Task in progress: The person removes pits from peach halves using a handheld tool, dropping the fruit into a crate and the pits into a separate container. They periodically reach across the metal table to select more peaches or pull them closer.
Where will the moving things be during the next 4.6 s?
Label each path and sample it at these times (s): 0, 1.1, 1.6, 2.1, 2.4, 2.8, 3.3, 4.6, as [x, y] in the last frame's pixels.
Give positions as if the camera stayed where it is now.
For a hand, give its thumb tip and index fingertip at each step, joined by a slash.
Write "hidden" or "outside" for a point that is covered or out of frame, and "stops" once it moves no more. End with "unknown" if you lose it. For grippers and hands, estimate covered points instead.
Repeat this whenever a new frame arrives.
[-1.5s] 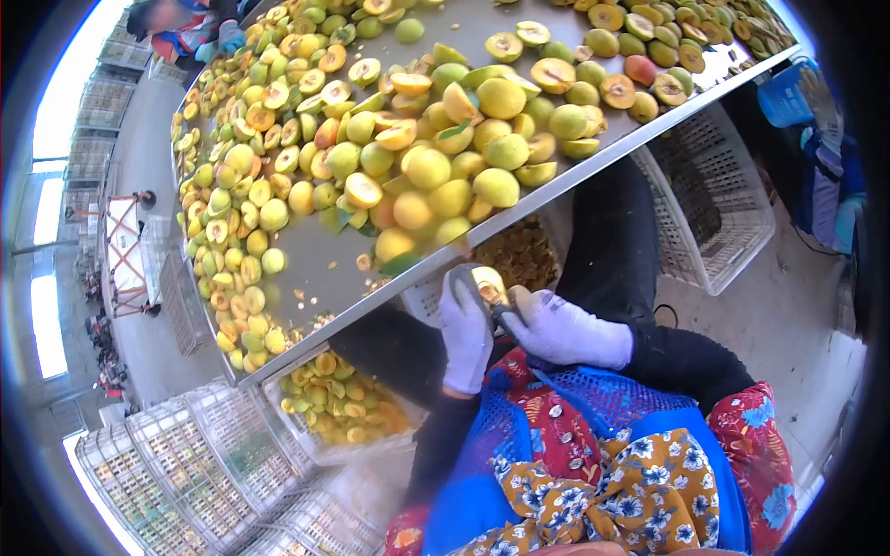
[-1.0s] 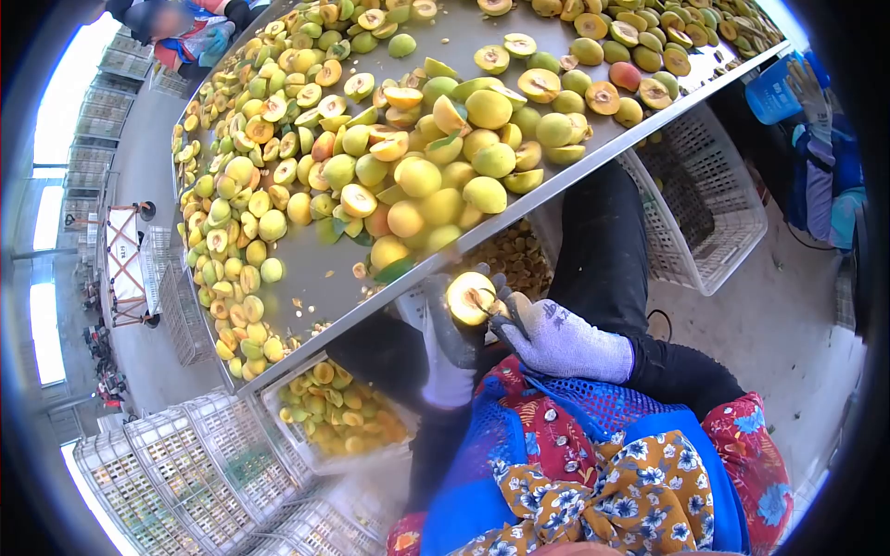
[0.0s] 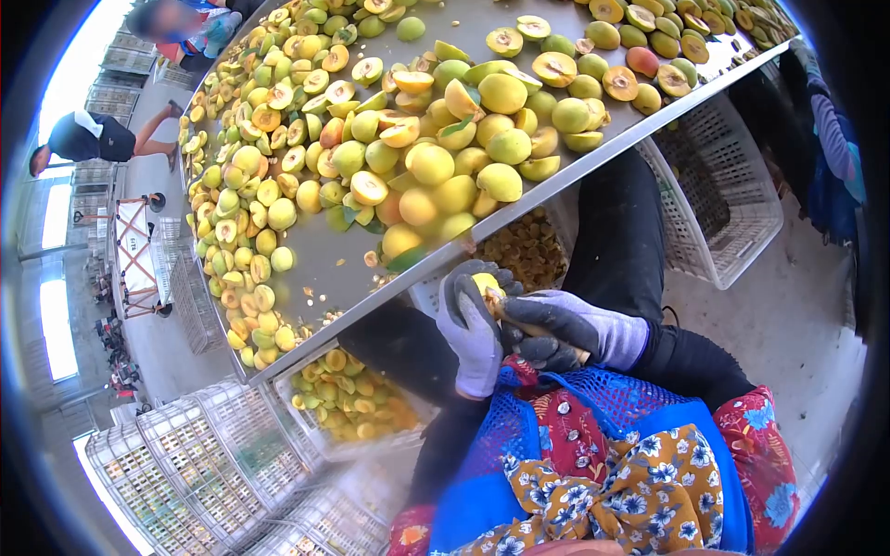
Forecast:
wooden-handled pitting tool: [531, 329] [529, 316] [534, 303] [530, 307] [538, 314] [508, 288] [506, 299] [608, 361]
yellow peach half: [487, 291] [438, 304] hidden hidden hidden hidden hidden hidden
large yellow peach half: [402, 242] [402, 242] [402, 242] [402, 242] [388, 249] [467, 281] [482, 279] [573, 314]
left hand: [463, 279]/[478, 266] [421, 292]/[419, 285] [347, 368]/[335, 371] [359, 275]/[341, 270] [388, 262]/[378, 229] [425, 283]/[454, 243] [457, 273]/[460, 256] [553, 325]/[569, 295]
right hand: [511, 300]/[516, 337] [516, 289]/[514, 323] [524, 280]/[507, 304] [516, 283]/[521, 314] [522, 296]/[519, 319] [517, 311]/[527, 293] [504, 318]/[515, 303] [596, 335]/[602, 371]

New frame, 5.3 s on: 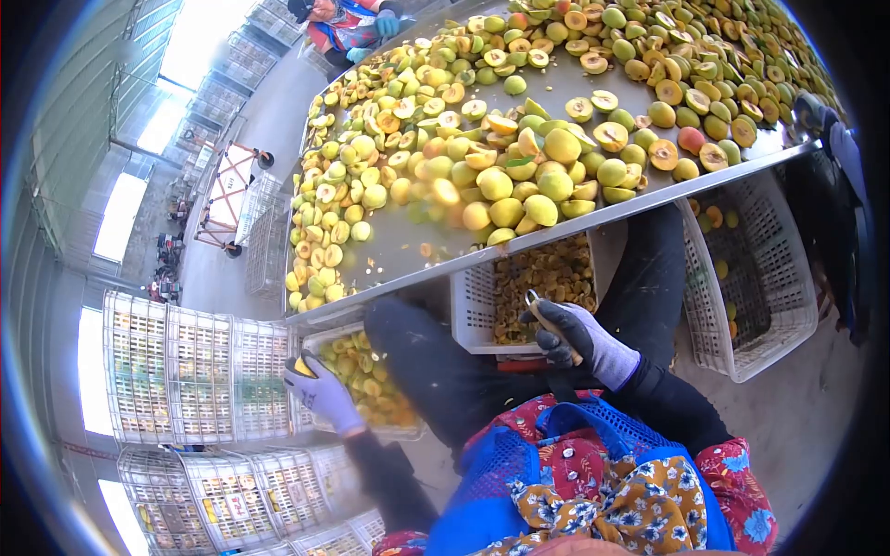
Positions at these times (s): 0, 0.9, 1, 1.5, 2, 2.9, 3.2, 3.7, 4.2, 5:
wooden-handled pitting tool: [551, 325] [496, 268] [489, 268] [496, 283] [525, 313] [534, 297] [540, 304] [546, 312] [533, 315] [540, 301]
yellow peach half: [445, 192] [459, 244] [471, 259] [495, 277] [521, 289] [453, 324] hidden hidden hidden hidden
orange-yellow peach half: [453, 215] [453, 215] [453, 215] [453, 215] [453, 215] [453, 215] [453, 215] [445, 244] [504, 286] [504, 292]
left hand: [314, 354]/[302, 359] [444, 225]/[454, 221] [439, 231]/[469, 235] [468, 257]/[484, 251] [500, 262]/[523, 270] [448, 322]/[443, 297] [396, 276]/[379, 265] [437, 238]/[447, 225] [513, 292]/[506, 263] [491, 289]/[503, 274]
right hand: [546, 300]/[529, 323] [499, 291]/[502, 281] [492, 293]/[498, 280] [485, 288]/[495, 303] [522, 286]/[513, 317] [529, 309]/[542, 308] [535, 283]/[530, 302] [544, 288]/[524, 300] [533, 295]/[519, 321] [536, 312]/[534, 317]

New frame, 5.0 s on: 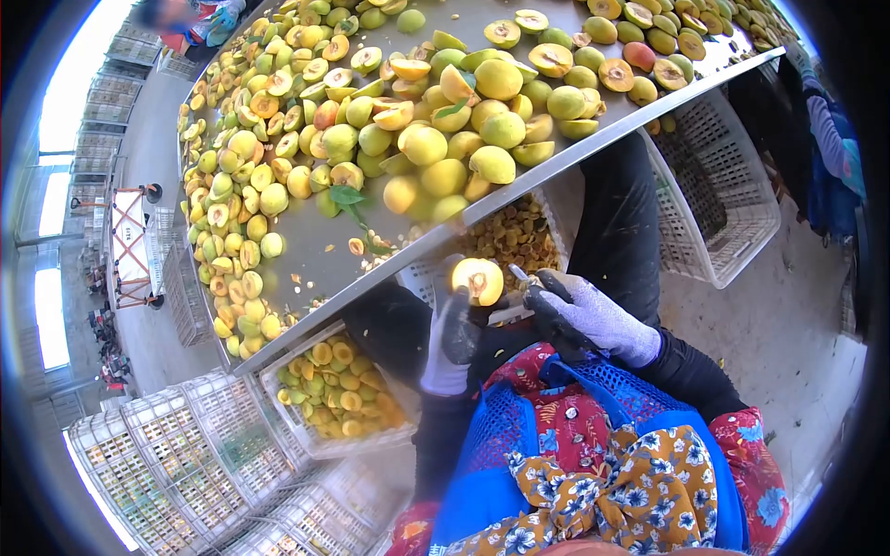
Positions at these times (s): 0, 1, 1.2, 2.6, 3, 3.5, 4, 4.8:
wooden-handled pitting tool: [533, 286] [506, 299] [511, 305] [545, 311] [544, 296] [500, 272] [481, 298] [500, 300]
orange-yellow peach half: [477, 281] [489, 296] [487, 299] [484, 299] hidden hidden hidden hidden
orange-yellow peach half: [400, 195] [400, 195] [400, 195] [400, 195] [400, 195] [412, 228] [457, 277] [480, 280]
left hand: [467, 288]/[470, 259] [460, 281]/[482, 270] [476, 283]/[488, 275] [480, 293]/[483, 277] [332, 323]/[307, 321] [378, 219]/[405, 204] [422, 262]/[451, 249] [471, 288]/[463, 257]
right hand: [534, 304]/[529, 307] [512, 322]/[522, 307] [514, 330]/[528, 307] [538, 282]/[531, 316] [530, 283]/[536, 308] [503, 301]/[509, 286] [480, 322]/[491, 298] [501, 314]/[523, 303]

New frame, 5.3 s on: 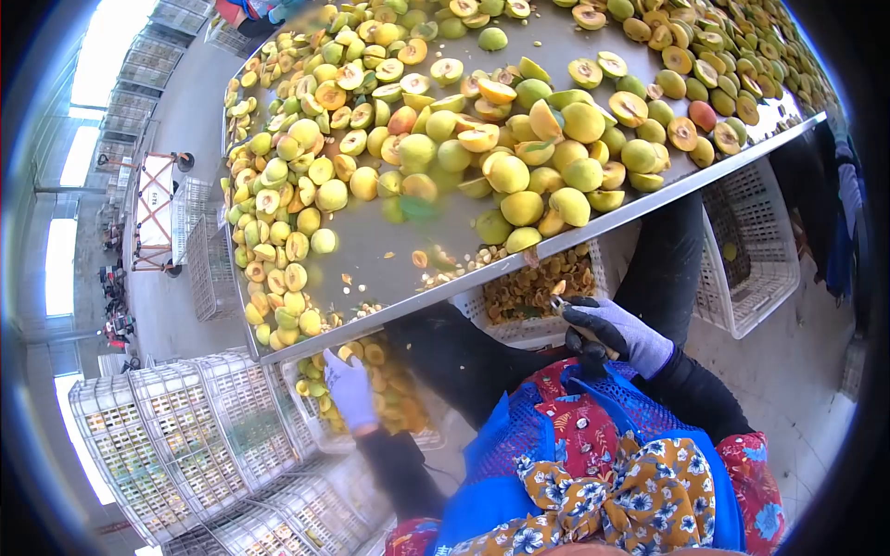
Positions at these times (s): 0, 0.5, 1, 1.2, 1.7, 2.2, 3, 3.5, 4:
wooden-handled pitting tool: [581, 327] [577, 326] [575, 340] [579, 338] [587, 331] [549, 309] [556, 325] [567, 346] [589, 342]
green peach half: [395, 210] [395, 210] [395, 210] [395, 210] [395, 210] [488, 276] [532, 298] [546, 306] [555, 313]
left hand: [353, 356]/[328, 349] [366, 388]/[356, 384] [381, 398]/[366, 386] [373, 387]/[357, 374] [410, 219]/[380, 197] [438, 255]/[487, 249] [522, 294]/[523, 272] [534, 293]/[544, 283] [556, 303]/[560, 293]
right hand: [569, 307]/[563, 331] [562, 304]/[560, 330] [563, 329]/[560, 342] [565, 326]/[562, 339] [570, 318]/[574, 336] [558, 344]/[551, 317] [557, 353]/[550, 342] [560, 326]/[553, 350] [572, 317]/[576, 348]

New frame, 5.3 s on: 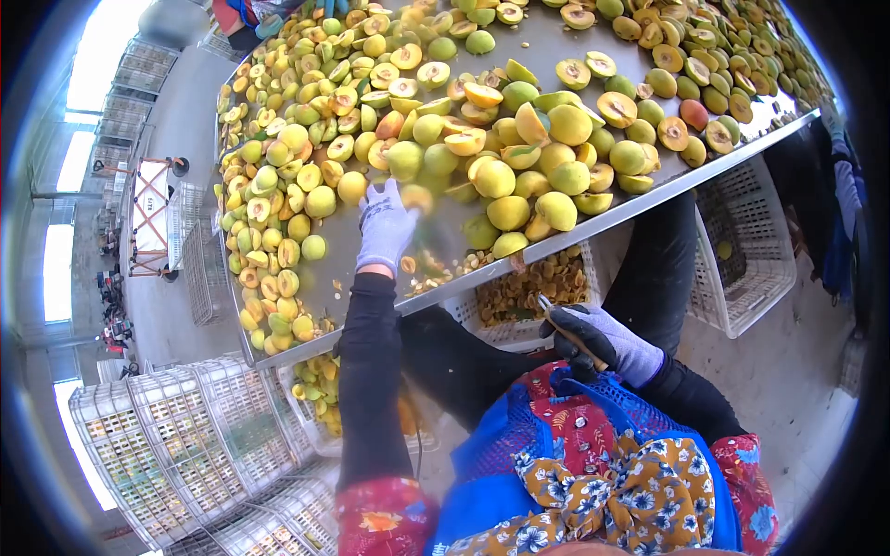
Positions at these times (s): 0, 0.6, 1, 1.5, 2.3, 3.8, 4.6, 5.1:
wooden-handled pitting tool: [570, 334] [541, 311] [543, 323] [544, 324] [559, 341] [583, 352] [578, 364] [576, 347]
yellow peach half: [416, 199] [517, 294] [527, 304] [531, 308] [545, 310] [566, 316] [560, 315] [555, 313]
left hand: [414, 210]/[389, 185] [484, 274]/[518, 271] [503, 290]/[518, 284] [516, 295]/[524, 290] [526, 295]/[532, 295] [556, 297]/[561, 304] [552, 293]/[561, 304] [564, 337]/[543, 292]
right hand: [560, 310]/[553, 339] [544, 338]/[557, 307] [548, 356]/[540, 328] [544, 341]/[559, 326] [549, 343]/[549, 356] [570, 323]/[572, 356] [561, 328]/[559, 358] [560, 343]/[559, 360]

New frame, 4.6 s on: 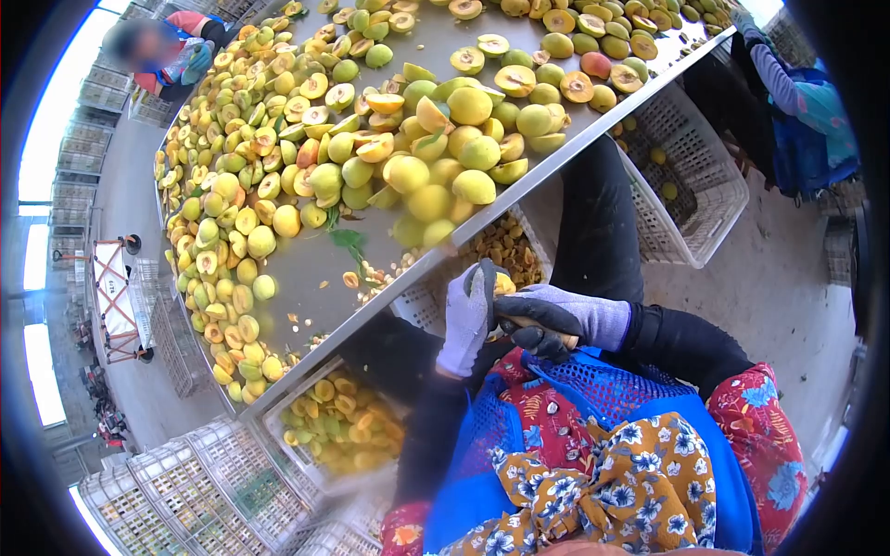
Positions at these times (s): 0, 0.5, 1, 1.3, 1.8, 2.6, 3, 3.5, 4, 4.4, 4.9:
wooden-handled pitting tool: [531, 325] [529, 312] [513, 294] [526, 301] [525, 305] [514, 293] [513, 280] [476, 294] [493, 308] [526, 323] [536, 324]
yellow peach half: [502, 285] [505, 290] [481, 302] [413, 335] hidden hidden hidden hidden hidden hidden hidden
yellow-green peach half: [410, 231] [410, 231] [410, 231] [410, 231] [410, 231] [410, 231] [369, 254] [458, 290] [477, 292] [492, 287] [503, 289]
left hand: [487, 265]/[501, 275] [520, 310]/[489, 273] [474, 293]/[487, 287] [390, 337]/[401, 327] [363, 397]/[343, 404] [364, 290]/[348, 274] [361, 254]/[362, 236] [454, 280]/[449, 262] [444, 284]/[466, 277] [472, 273]/[490, 272] [490, 278]/[509, 278]
right hand: [503, 295]/[510, 325] [509, 312]/[517, 331] [514, 311]/[528, 295] [499, 288]/[510, 306] [506, 306]/[495, 303] [494, 293]/[503, 298] [506, 296]/[513, 289] [483, 317]/[497, 295] [489, 311]/[501, 335] [502, 294]/[507, 330] [513, 303]/[524, 336]

